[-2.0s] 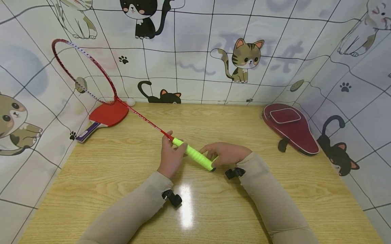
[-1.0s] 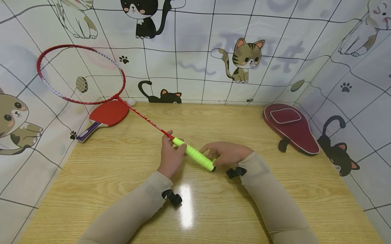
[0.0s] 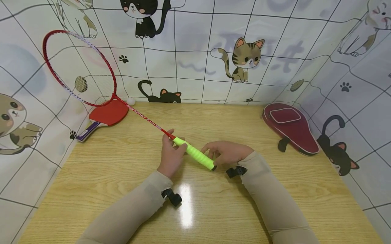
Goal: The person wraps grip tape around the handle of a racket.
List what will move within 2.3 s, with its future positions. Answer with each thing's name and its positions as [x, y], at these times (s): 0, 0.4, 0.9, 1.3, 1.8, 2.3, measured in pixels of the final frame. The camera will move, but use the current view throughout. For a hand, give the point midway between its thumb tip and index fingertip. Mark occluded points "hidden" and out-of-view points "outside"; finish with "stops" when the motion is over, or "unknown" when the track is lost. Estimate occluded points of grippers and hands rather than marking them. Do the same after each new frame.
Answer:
red badminton racket: [127, 105] [127, 105] [126, 106] [127, 107] [128, 109] [140, 111]
neon yellow grip tape: [195, 153] [196, 154] [196, 153] [198, 153] [199, 151] [207, 153]
left hand: [182, 137] [182, 138] [183, 138] [185, 139] [187, 139] [176, 128]
right hand: [210, 159] [211, 158] [210, 154] [206, 150] [204, 156] [214, 159]

